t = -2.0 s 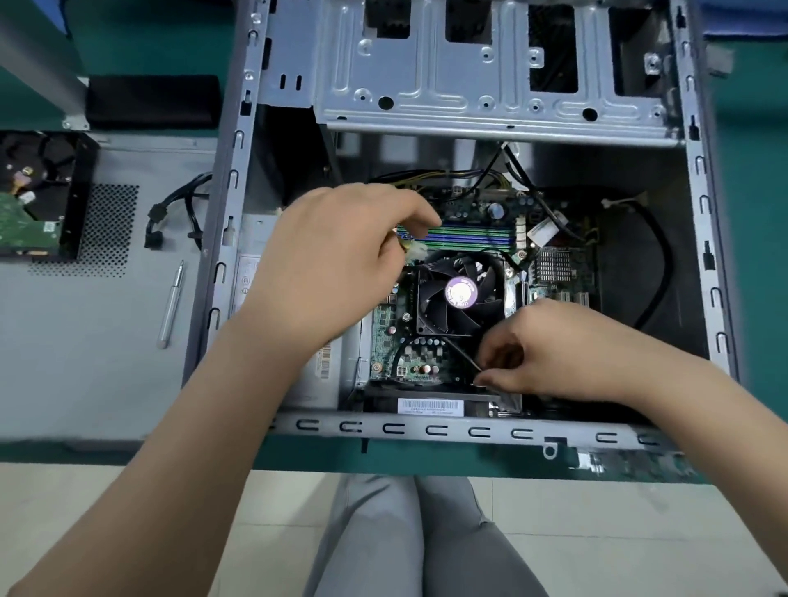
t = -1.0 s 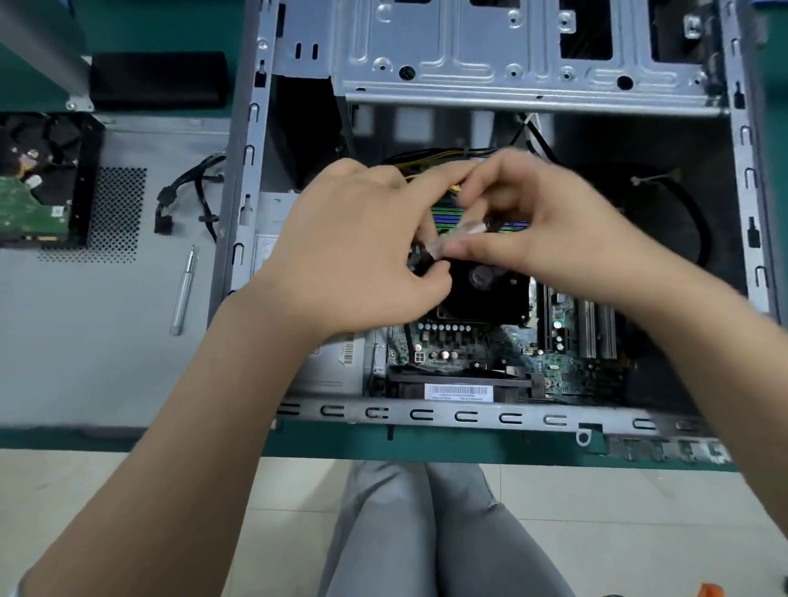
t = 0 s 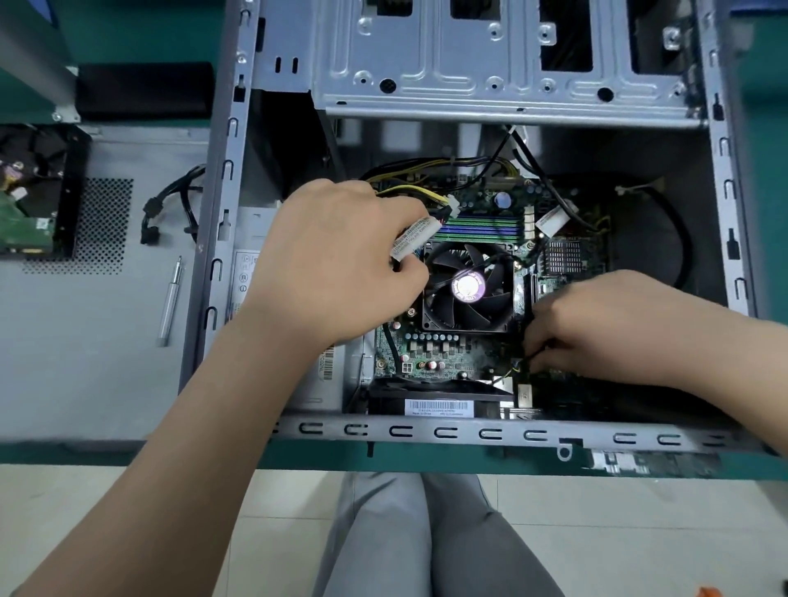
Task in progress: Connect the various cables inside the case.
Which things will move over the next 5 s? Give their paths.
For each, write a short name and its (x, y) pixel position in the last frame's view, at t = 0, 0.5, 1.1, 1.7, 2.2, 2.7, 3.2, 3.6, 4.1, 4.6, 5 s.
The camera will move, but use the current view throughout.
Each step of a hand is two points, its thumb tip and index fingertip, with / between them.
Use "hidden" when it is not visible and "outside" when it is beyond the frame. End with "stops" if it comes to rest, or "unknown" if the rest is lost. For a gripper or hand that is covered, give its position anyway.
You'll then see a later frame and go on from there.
thin case fan cable: (517, 366) (517, 343) (506, 346) stops
left hand: (407, 247)/(413, 228) (404, 248)/(407, 233) (406, 247)/(407, 229) (409, 246)/(415, 224) (406, 246)/(414, 231) (403, 245)/(412, 230) (404, 246)/(410, 232) (403, 246)/(405, 237) (404, 246)/(402, 245) (406, 245)/(414, 231) (433, 244)/(432, 231)
right hand: (510, 358)/(500, 345) (548, 338)/(542, 338) (528, 355)/(527, 358) (524, 353)/(524, 350) (516, 371)/(510, 357) (522, 359)/(511, 345) (525, 340)/(523, 329) (526, 338)/(523, 330) (527, 339)/(536, 337) (512, 348)/(525, 339) (503, 352)/(524, 331)

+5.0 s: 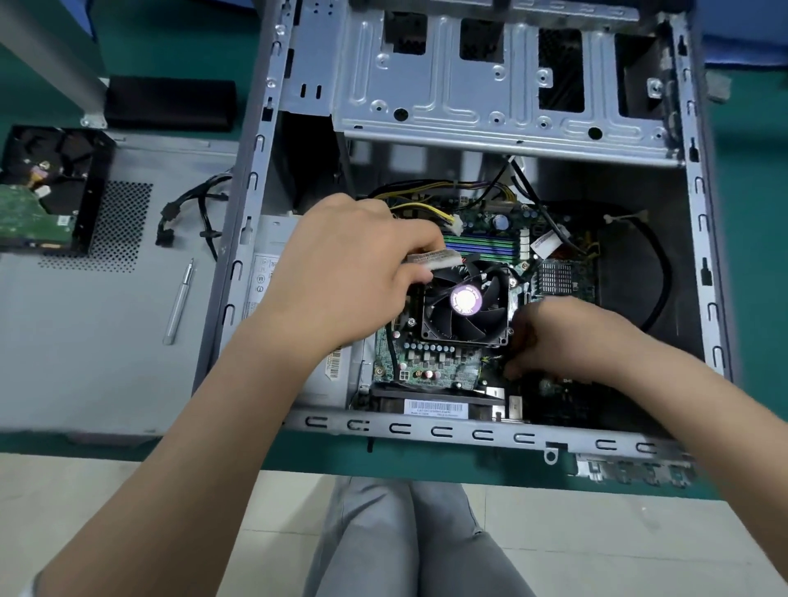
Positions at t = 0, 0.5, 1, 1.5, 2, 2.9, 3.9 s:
black cable with white label: (416, 262) (423, 263) (422, 285) (393, 313) (381, 325) (381, 331) (400, 303)
long black sleeved cable: (490, 262) hidden hidden hidden (471, 261) (495, 293) hidden
left hand: (436, 258)/(436, 246) (422, 255)/(435, 253) (410, 264)/(450, 211) (387, 210)/(404, 207) (390, 214)/(405, 222) (391, 215)/(408, 225) (387, 218)/(421, 209)
right hand: (496, 364)/(517, 346) (463, 276)/(458, 268) (430, 314)/(410, 279) (434, 319)/(374, 319) (415, 337)/(402, 356) (406, 355)/(413, 367) (447, 252)/(420, 251)

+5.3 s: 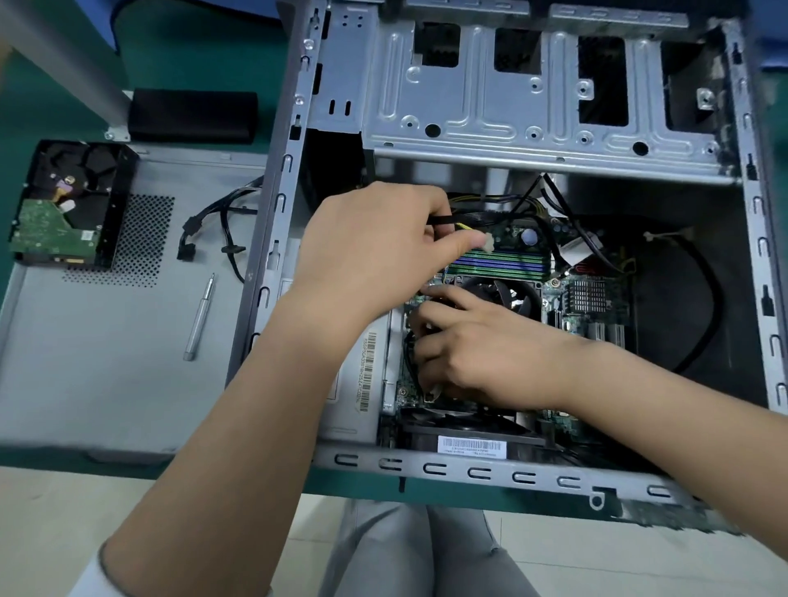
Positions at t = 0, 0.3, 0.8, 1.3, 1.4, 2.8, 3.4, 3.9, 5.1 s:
left hand: (494, 225)/(437, 233) (459, 211)/(438, 221) (450, 214)/(438, 219) stops
right hand: (446, 373)/(435, 383) (434, 345)/(411, 353) (442, 370)/(434, 388) (442, 366)/(432, 379) (442, 366)/(433, 378) (432, 381)/(440, 389) (434, 386)/(439, 391) (432, 390)/(438, 391) (432, 376)/(443, 387)

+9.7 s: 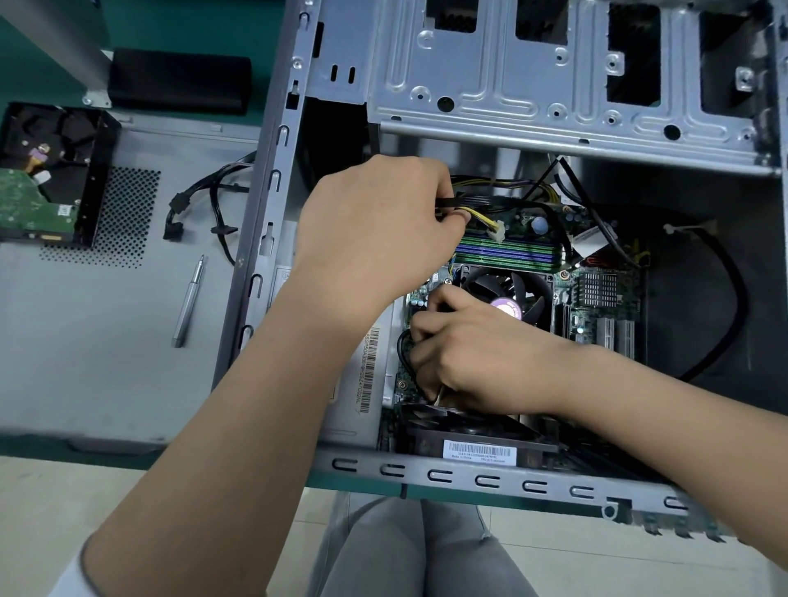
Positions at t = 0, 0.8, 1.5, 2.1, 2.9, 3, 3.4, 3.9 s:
right hand: (433, 383)/(445, 386) (431, 369)/(447, 382) (435, 368)/(450, 381) (432, 371)/(446, 382) (447, 358)/(446, 378) (452, 350)/(451, 371) (443, 366)/(447, 374) (448, 367)/(452, 375)

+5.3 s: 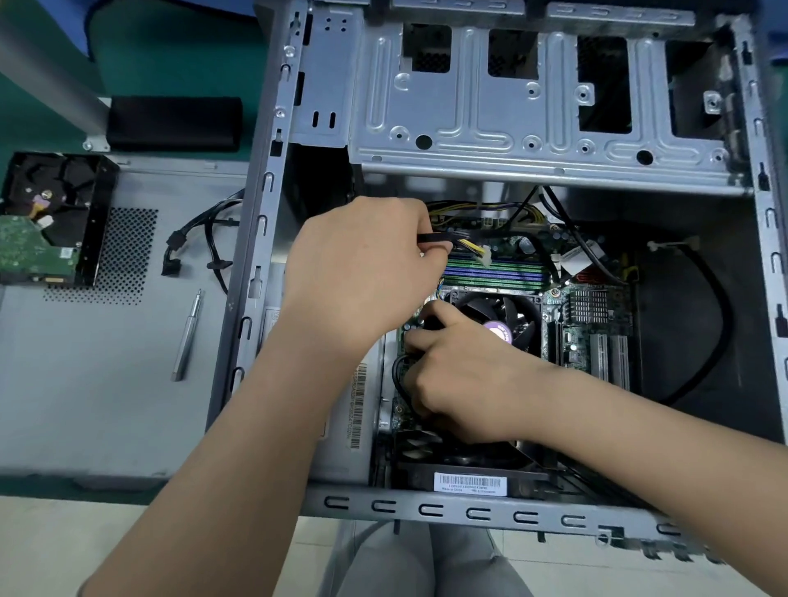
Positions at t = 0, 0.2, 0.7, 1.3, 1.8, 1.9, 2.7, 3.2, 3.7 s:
yellow and black power cable with white plug: (469, 245) (469, 245) (466, 227) (462, 263) (462, 266) (460, 288) (420, 343) (412, 302) (421, 393)
long black sleeved cable: (474, 235) (473, 237) (474, 201) (475, 186) (448, 196) (459, 199) (450, 196) stops
left hand: (440, 230)/(420, 248) (435, 233)/(416, 249) (460, 207)/(447, 213) (456, 186)/(440, 208) (401, 202)/(407, 197) (417, 205)/(411, 213) (410, 202)/(399, 225) (406, 202)/(392, 216) (409, 202)/(394, 221)
right hand: (433, 393)/(443, 402) (422, 402)/(431, 399) (484, 255)/(493, 213) (458, 270)/(476, 281) (481, 269)/(460, 233) (463, 302)/(438, 287) (460, 387)/(416, 388) (417, 314)/(414, 291) (431, 408)/(424, 417)

